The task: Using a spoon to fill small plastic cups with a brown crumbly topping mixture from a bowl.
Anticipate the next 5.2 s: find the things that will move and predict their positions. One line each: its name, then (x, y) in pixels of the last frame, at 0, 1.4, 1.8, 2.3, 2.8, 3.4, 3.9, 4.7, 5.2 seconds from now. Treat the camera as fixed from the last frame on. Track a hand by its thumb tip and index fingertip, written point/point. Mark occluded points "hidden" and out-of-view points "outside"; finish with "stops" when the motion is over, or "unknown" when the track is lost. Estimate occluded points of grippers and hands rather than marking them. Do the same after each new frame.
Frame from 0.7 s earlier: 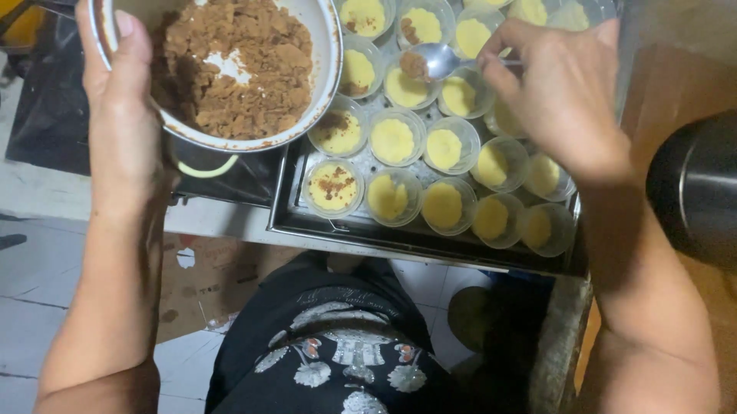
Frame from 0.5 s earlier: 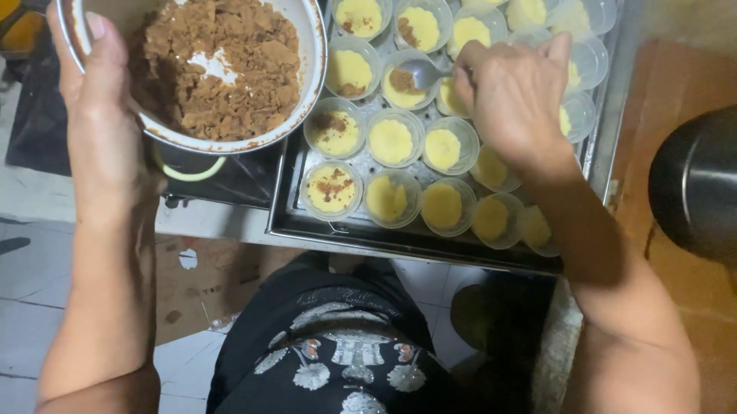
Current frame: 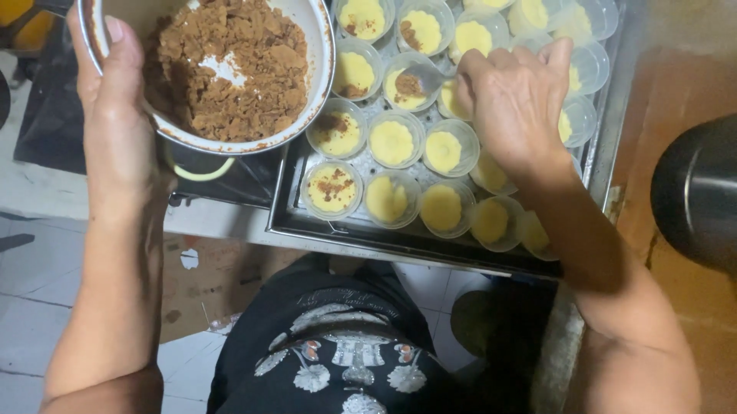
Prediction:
white enamel bowl of brown crumbs: (211, 52) (330, 184) (348, 215) (437, 269) (473, 257) (343, 213) (211, 158) (226, 154) (295, 175)
metal spoon: (435, 78) (334, 203) (371, 199) (458, 243) (467, 243) (383, 200) (449, 118) (423, 136) (330, 168)
left hand: (120, 22)/outside (257, 183)/(235, 128) (277, 221)/(255, 161) (379, 285)/(361, 208) (426, 252)/(419, 189) (273, 204)/(270, 139) (122, 147)/(87, 90) (137, 139)/(113, 83) (222, 155)/(211, 98)
right hand: (476, 68)/(475, 83) (369, 163)/(380, 178) (413, 144)/(429, 172) (497, 225)/(514, 229) (529, 237)/(511, 240) (422, 190)/(425, 193) (479, 116)/(488, 120) (471, 129)/(473, 146) (382, 130)/(376, 166)

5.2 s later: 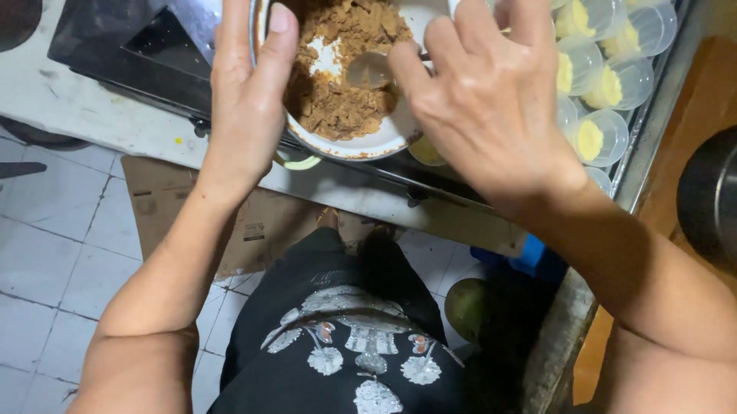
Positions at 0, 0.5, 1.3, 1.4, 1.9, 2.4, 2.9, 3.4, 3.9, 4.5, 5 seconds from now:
white enamel bowl of brown crumbs: (349, 62) (375, 66) (280, 40) (278, 42) (284, 43) (311, 50) (341, 64) (384, 99) (432, 148) (441, 178) (346, 189)
metal spoon: (382, 67) (404, 59) (467, 136) (471, 132) (462, 120) (459, 126) (537, 103) (391, 107) (461, 97) (490, 130) (524, 132)
left hand: (284, 14)/outside (311, 23)/outside outside outside outside outside (270, 18)/outside (327, 58)/(326, 36) (366, 127)/(357, 72) (383, 167)/(368, 121) (286, 185)/(272, 151)
right hand: (445, 28)/(433, 67) (444, 46)/(458, 54) (497, 135)/(501, 148) (498, 133)/(505, 145) (518, 114)/(497, 115) (494, 122)/(500, 130) (571, 104)/(577, 115) (439, 73)/(444, 91) (517, 75)/(527, 83) (539, 119)/(536, 113) (561, 111)/(572, 125)

